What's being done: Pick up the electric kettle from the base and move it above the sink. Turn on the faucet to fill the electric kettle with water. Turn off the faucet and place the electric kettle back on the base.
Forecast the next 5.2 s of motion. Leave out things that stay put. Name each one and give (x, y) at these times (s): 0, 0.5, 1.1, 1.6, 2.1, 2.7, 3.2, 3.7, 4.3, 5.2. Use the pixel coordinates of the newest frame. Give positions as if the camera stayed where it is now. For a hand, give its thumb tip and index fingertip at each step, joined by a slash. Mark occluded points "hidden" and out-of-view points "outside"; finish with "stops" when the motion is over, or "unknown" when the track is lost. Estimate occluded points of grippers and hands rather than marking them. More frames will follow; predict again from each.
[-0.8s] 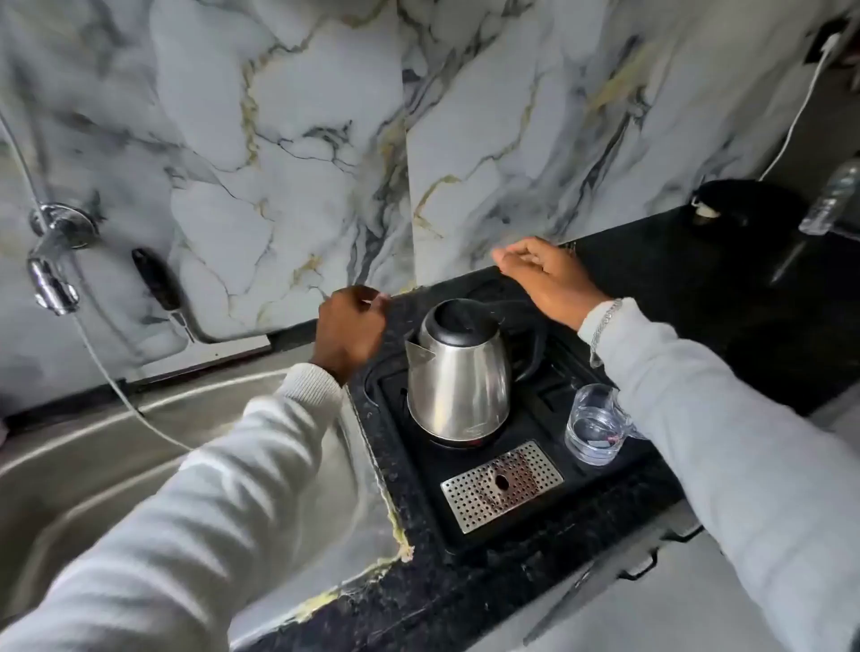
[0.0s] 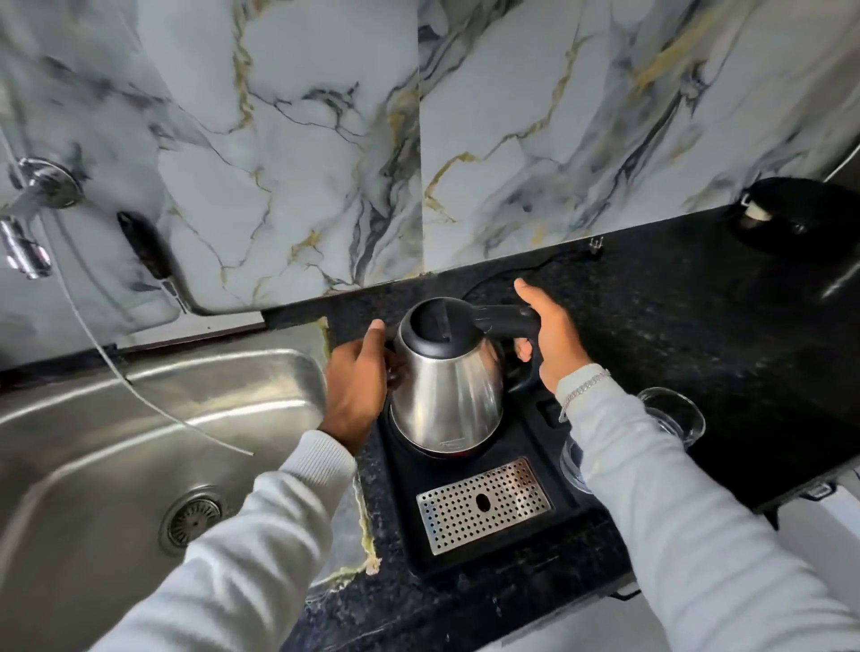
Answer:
stainless steel electric kettle: (449, 376) (332, 352) (92, 414) (70, 381) (47, 359) (86, 364) (72, 367) (73, 368) (61, 374) (80, 409)
left hand: (383, 318)/(403, 352) (267, 255)/(283, 265) (93, 336)/(91, 335) (143, 312)/(145, 298) (79, 298)/(82, 236) (5, 265)/(39, 265) (25, 261)/(51, 263) (31, 259)/(27, 260) (3, 238)/outside outside
right hand: (512, 284)/(518, 324) (414, 254)/(422, 287) (179, 319)/(190, 340) (177, 324)/(170, 331) (184, 321)/(171, 337) (163, 303)/(160, 321) (147, 303)/(145, 321) (144, 304)/(142, 321) (159, 313)/(156, 329) (163, 311)/(168, 337)

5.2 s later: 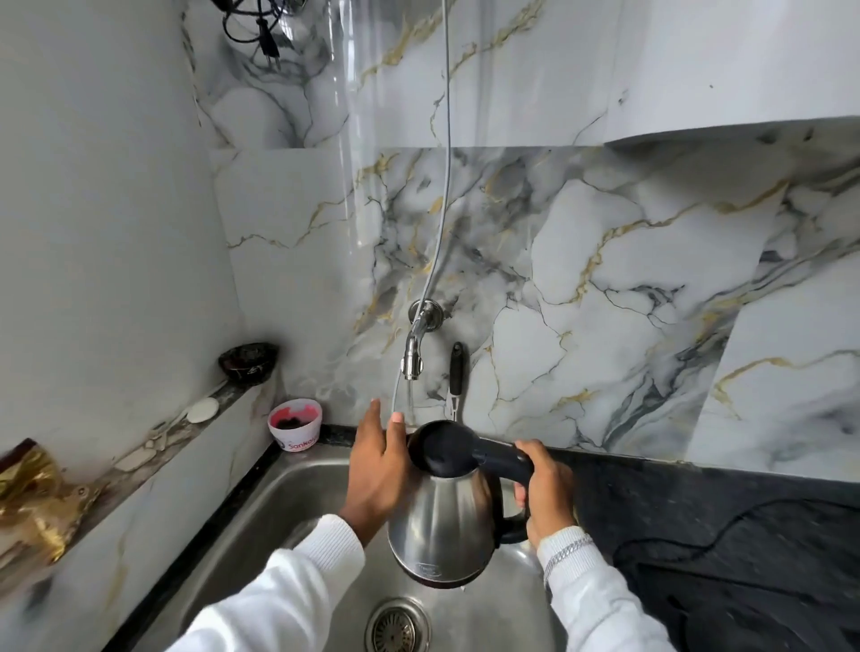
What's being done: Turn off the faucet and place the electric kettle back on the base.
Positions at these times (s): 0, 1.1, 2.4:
stainless steel electric kettle: (443, 504) (822, 637) outside
left hand: (397, 414)/(385, 403) (713, 518)/(736, 533) (748, 532)/(783, 570)
right hand: (516, 443)/(512, 466) outside outside

